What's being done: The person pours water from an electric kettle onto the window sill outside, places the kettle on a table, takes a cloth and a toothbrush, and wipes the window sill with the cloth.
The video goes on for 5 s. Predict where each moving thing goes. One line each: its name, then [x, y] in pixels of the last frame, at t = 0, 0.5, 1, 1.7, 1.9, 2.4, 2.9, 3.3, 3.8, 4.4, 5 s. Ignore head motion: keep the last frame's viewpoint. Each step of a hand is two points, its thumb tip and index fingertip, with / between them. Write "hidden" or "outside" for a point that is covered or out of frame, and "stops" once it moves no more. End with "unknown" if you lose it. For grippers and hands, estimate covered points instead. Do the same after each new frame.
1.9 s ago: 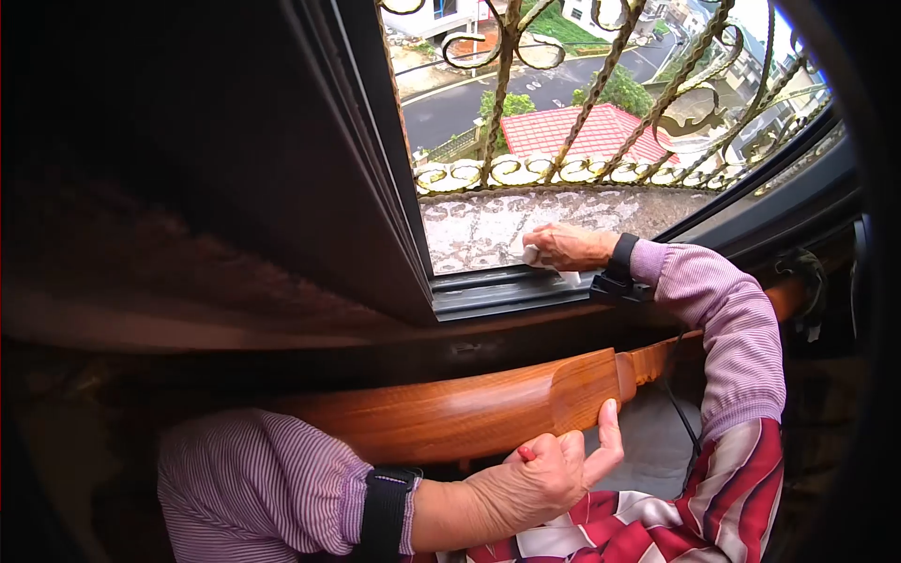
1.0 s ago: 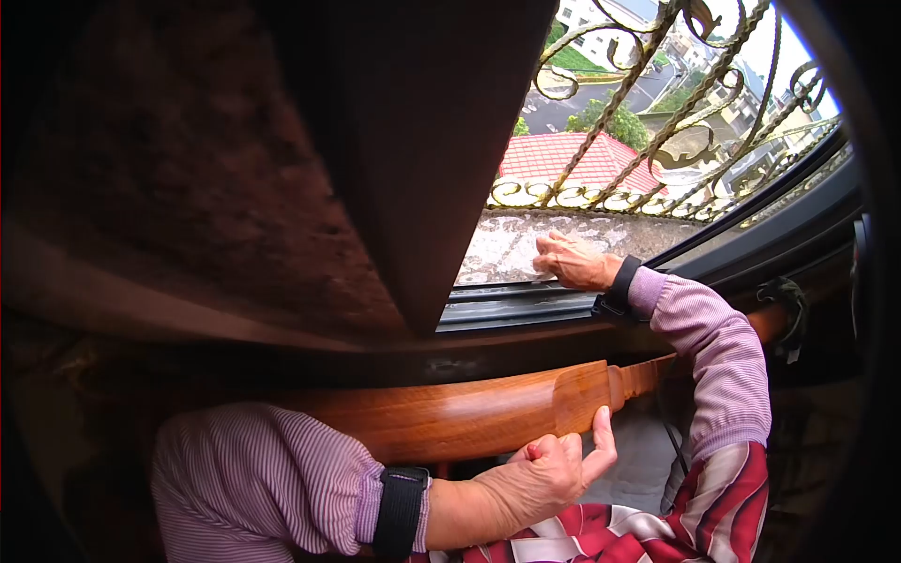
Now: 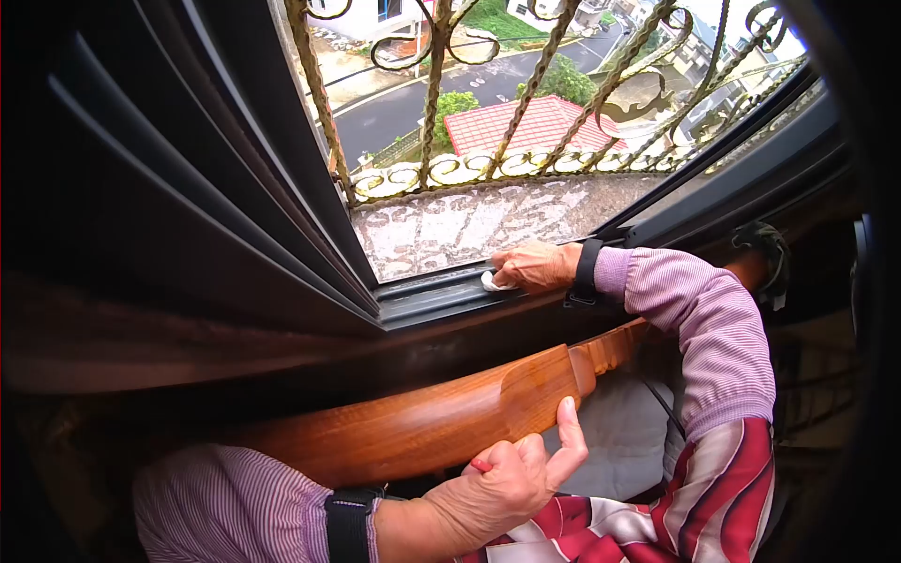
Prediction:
small white cloth: [491, 281] [537, 195] [570, 269] [542, 260] [524, 241] [534, 267] [506, 262] [546, 207] [569, 240] [531, 264] [479, 209]
red toothbrush: [481, 464] [479, 465] [471, 468] [469, 475] [466, 475] [468, 475] [467, 476] [470, 473] [474, 471] [480, 472] [485, 463]
left hand: [511, 448]/[493, 448] [514, 446]/[493, 450] [520, 452]/[526, 425] [524, 440]/[530, 419] [522, 438]/[525, 421] [521, 435]/[518, 426] [528, 440]/[526, 426] [522, 451]/[521, 432] [517, 452]/[519, 423] [521, 444]/[537, 416] [516, 443]/[523, 422]
right hand: [516, 285]/[513, 281] [548, 209]/[552, 204] [572, 262]/[577, 259] [548, 266]/[550, 259] [533, 226]/[532, 221] [541, 261]/[536, 255] [524, 255]/[518, 249] [550, 220]/[546, 211] [571, 245]/[573, 232] [529, 260]/[530, 242] [487, 211]/[477, 205]

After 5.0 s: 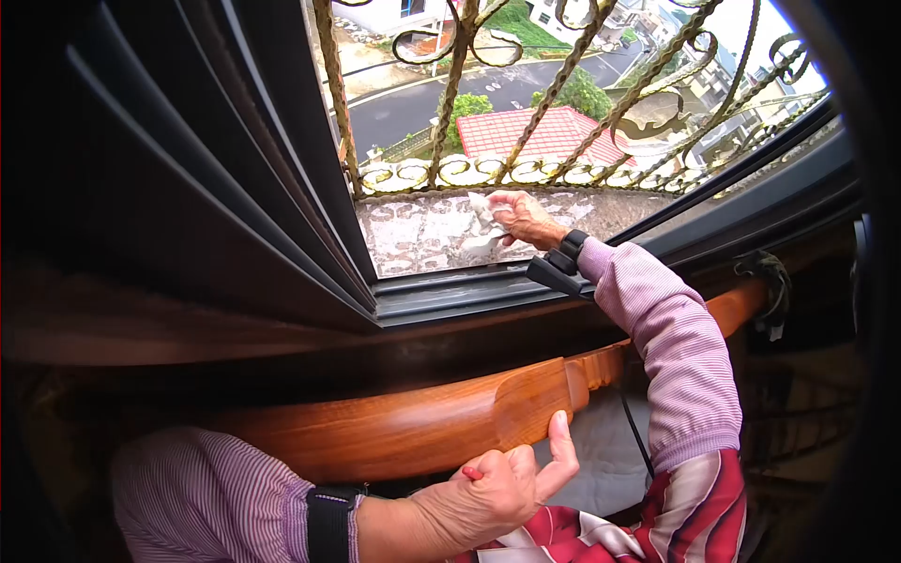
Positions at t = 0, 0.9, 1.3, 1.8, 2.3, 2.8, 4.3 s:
small white cloth: [486, 213] [492, 249] [452, 268] [555, 216] [579, 253] [532, 248] [456, 199]
left hand: [505, 454]/[514, 433] [506, 455]/[500, 444] [508, 457]/[508, 436] [503, 454]/[490, 447] [523, 470]/[546, 427] stops
right hand: [493, 216]/[484, 209] [496, 254]/[489, 234] [460, 267]/[458, 257] [566, 222]/[569, 214] [585, 253]/[586, 248] [537, 244]/[531, 234] [474, 210]/[466, 195]

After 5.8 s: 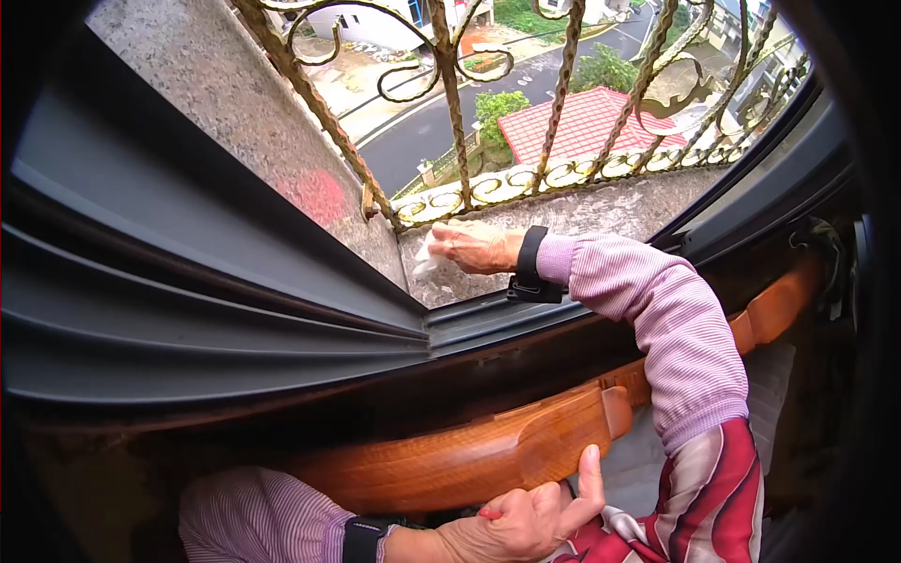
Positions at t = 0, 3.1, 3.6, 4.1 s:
small white cloth: [427, 259] hidden hidden [517, 236]

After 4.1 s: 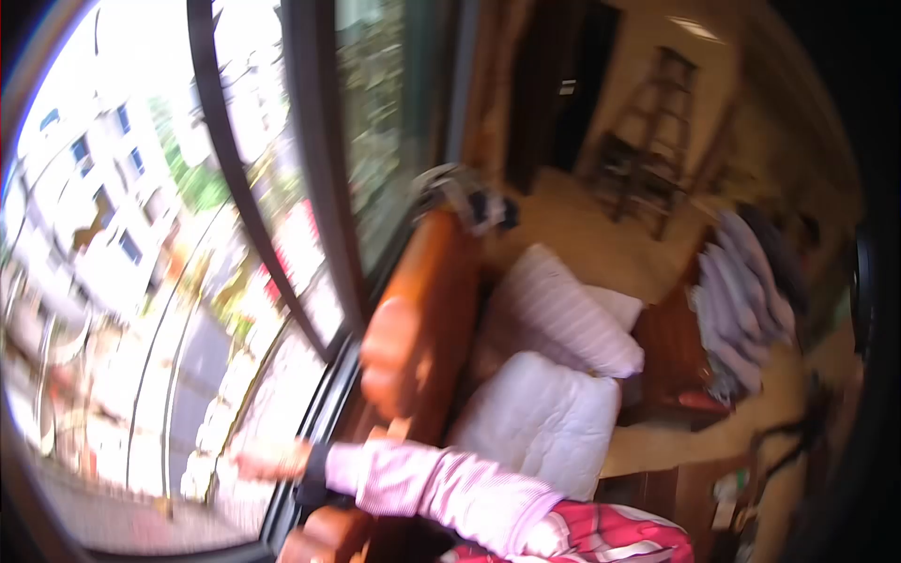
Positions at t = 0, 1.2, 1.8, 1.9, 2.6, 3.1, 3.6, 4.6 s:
small white cloth: [228, 466] [251, 386] [262, 468] [264, 464] [252, 505] [225, 466] [231, 480] [260, 421]
right hand: [249, 463]/[243, 457] [261, 383]/[259, 378] [279, 465]/[272, 468] [279, 459]/[271, 464] [269, 497]/[264, 503] [236, 462]/[230, 463] [243, 479]/[232, 477] [267, 423]/[263, 418]

